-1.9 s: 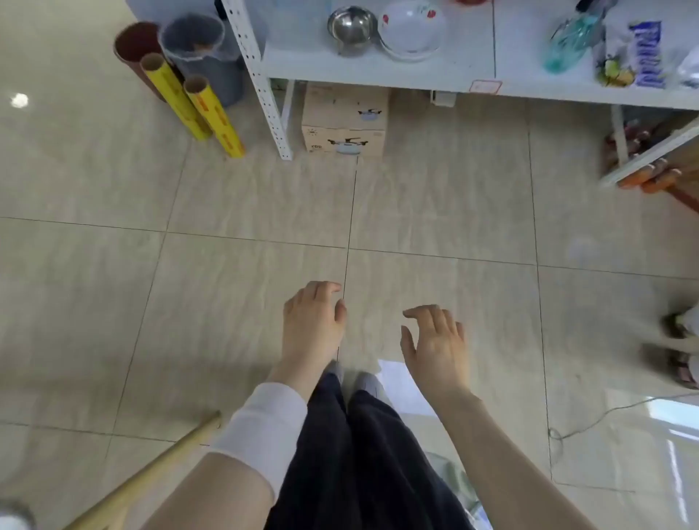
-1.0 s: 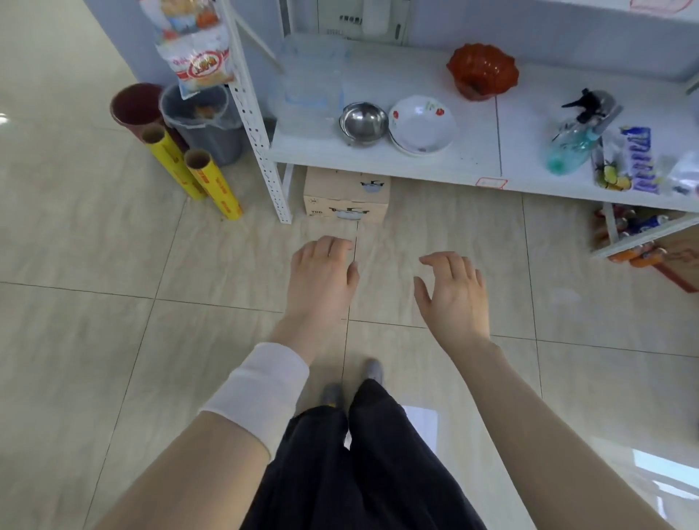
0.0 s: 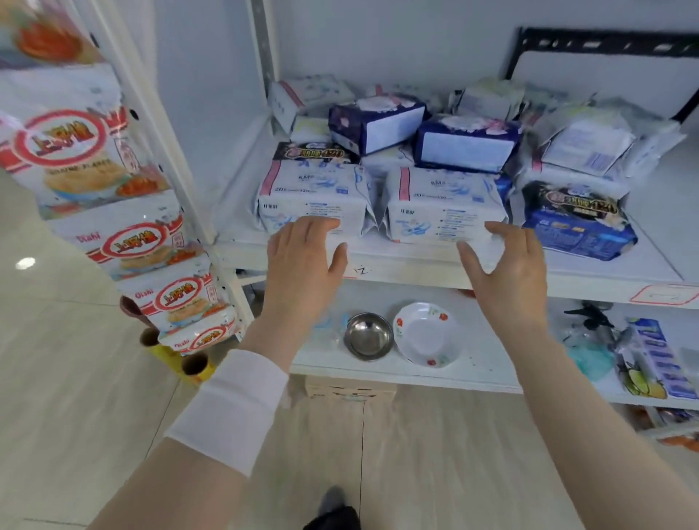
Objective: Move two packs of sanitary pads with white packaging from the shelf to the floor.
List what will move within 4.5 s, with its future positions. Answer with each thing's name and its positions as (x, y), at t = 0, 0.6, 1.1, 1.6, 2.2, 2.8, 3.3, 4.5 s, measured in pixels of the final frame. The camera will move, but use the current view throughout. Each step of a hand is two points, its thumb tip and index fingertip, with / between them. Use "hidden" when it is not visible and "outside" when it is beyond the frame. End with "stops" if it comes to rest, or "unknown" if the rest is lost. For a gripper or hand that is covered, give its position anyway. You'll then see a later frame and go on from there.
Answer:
white ABC sanitary pad pack: (315, 197) (315, 206) (320, 206) (324, 204) (322, 228) (317, 303) (352, 404) (283, 454)
white ABC sanitary pad pack: (443, 205) (439, 203) (438, 208) (444, 212) (457, 234) (489, 347) outside outside
left hand: (339, 244)/(330, 225) (296, 164)/(273, 179) (310, 168)/(299, 194) (313, 173)/(321, 189) (310, 202)/(311, 202) (299, 286)/(289, 267) (341, 426)/(307, 377) (256, 463)/(240, 422)
right hand: (461, 240)/(488, 229) (463, 178)/(489, 206) (448, 184)/(463, 214) (461, 186)/(454, 207) (484, 219)/(473, 219) (536, 346)/(500, 311) outside/(474, 528) outside

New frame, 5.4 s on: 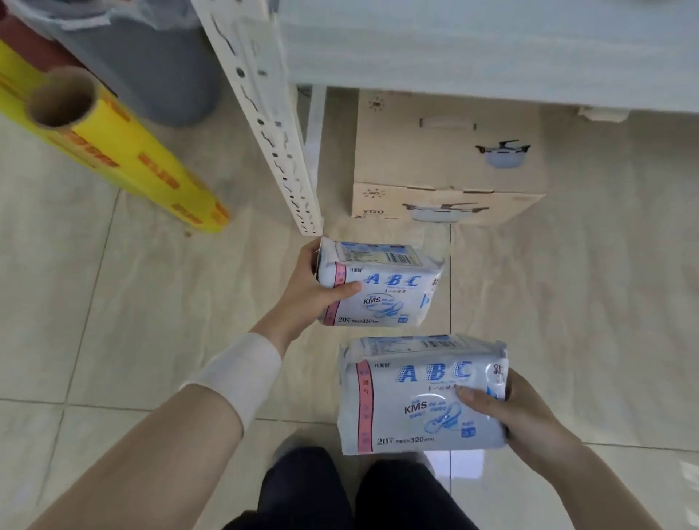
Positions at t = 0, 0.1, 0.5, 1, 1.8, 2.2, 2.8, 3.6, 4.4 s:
white ABC sanitary pad pack: (379, 284) (377, 282) (364, 266) (351, 263) (348, 263) (343, 255) (337, 245) stops
white ABC sanitary pad pack: (424, 394) (412, 370) (384, 324) (360, 321) (350, 306) (342, 296) (334, 287) stops
left hand: (360, 285)/(333, 241) (361, 283)/(337, 242) (350, 274)/(333, 238) (334, 276)/(321, 233) (322, 248)/(322, 240) (313, 243)/(313, 235) (305, 235)/(306, 227) (305, 234)/(300, 228) (307, 238)/(298, 228)
right hand: (462, 412)/(442, 365) (437, 378)/(429, 342) (399, 332)/(407, 295) (370, 339)/(383, 304) (366, 331)/(383, 306) (356, 318)/(378, 281) (349, 309)/(370, 278) (351, 307)/(369, 283) (350, 297)/(367, 277)

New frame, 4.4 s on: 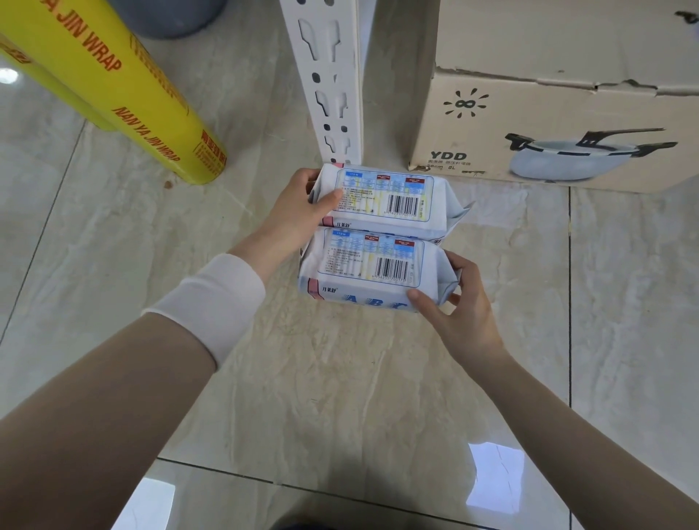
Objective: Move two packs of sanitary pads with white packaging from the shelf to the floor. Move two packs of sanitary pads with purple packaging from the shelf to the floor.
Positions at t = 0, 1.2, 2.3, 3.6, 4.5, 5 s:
white ABC sanitary pad pack: (375, 268) hidden hidden hidden hidden (402, 270)

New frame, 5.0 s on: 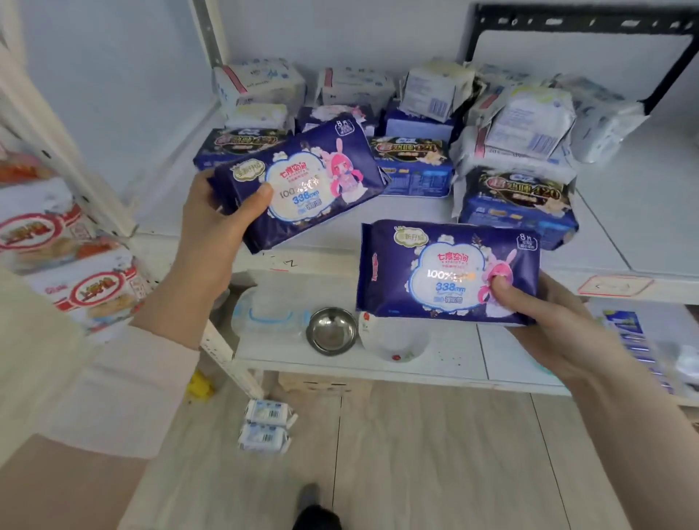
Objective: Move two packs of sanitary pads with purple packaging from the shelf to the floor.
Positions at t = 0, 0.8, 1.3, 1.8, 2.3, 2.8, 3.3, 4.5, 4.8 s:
purple sanitary pad pack with pink rabbit: (300, 181) (264, 371) (338, 401) (343, 419) (350, 421) (356, 419) (361, 419) stops
purple sanitary pad pack with pink rabbit: (450, 271) (340, 473) (383, 461) (361, 455) (360, 452) (361, 453) (362, 444) stops
left hand: (271, 188)/(240, 167) (243, 368)/(226, 330) (321, 400)/(314, 366) (332, 421)/(329, 395) (341, 421)/(341, 402) (346, 423)/(345, 404) (349, 420)/(350, 406) stops
right hand: (494, 283)/(474, 257) (377, 510)/(380, 437) (408, 480)/(409, 444) (373, 465)/(377, 443) (370, 460)/(373, 442) (369, 466)/(375, 445) (368, 457)/(378, 439) (375, 452)/(383, 438) (375, 454)/(383, 439)

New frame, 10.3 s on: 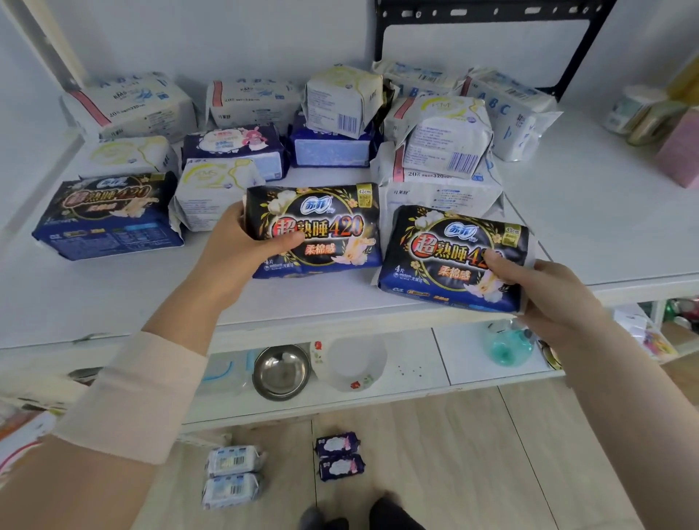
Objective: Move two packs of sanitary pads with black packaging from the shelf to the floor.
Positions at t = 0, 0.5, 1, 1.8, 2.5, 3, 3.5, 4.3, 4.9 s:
black 420 sanitary pad pack: (313, 229) (365, 307) (465, 415) (509, 448) (438, 436) (400, 432) (391, 432) (382, 438) (382, 437)
black 420 sanitary pad pack: (455, 259) (582, 354) outside (639, 522) (478, 474) (421, 467) (404, 463) (389, 461) (386, 460)
left hand: (304, 237)/(279, 207) (344, 310)/(313, 277) (442, 417)/(403, 376) (496, 459)/(472, 429) (430, 439)/(419, 422) (392, 434)/(387, 416) (384, 435)/(381, 418) (371, 444)/(372, 425) (371, 442)/(372, 427)
right hand: (483, 257)/(478, 263) (638, 365)/(568, 329) outside/(656, 479) outside/(617, 480) (495, 480)/(483, 460) (429, 468)/(426, 452) (412, 467)/(414, 446) (397, 472)/(400, 447) (397, 469)/(400, 450)

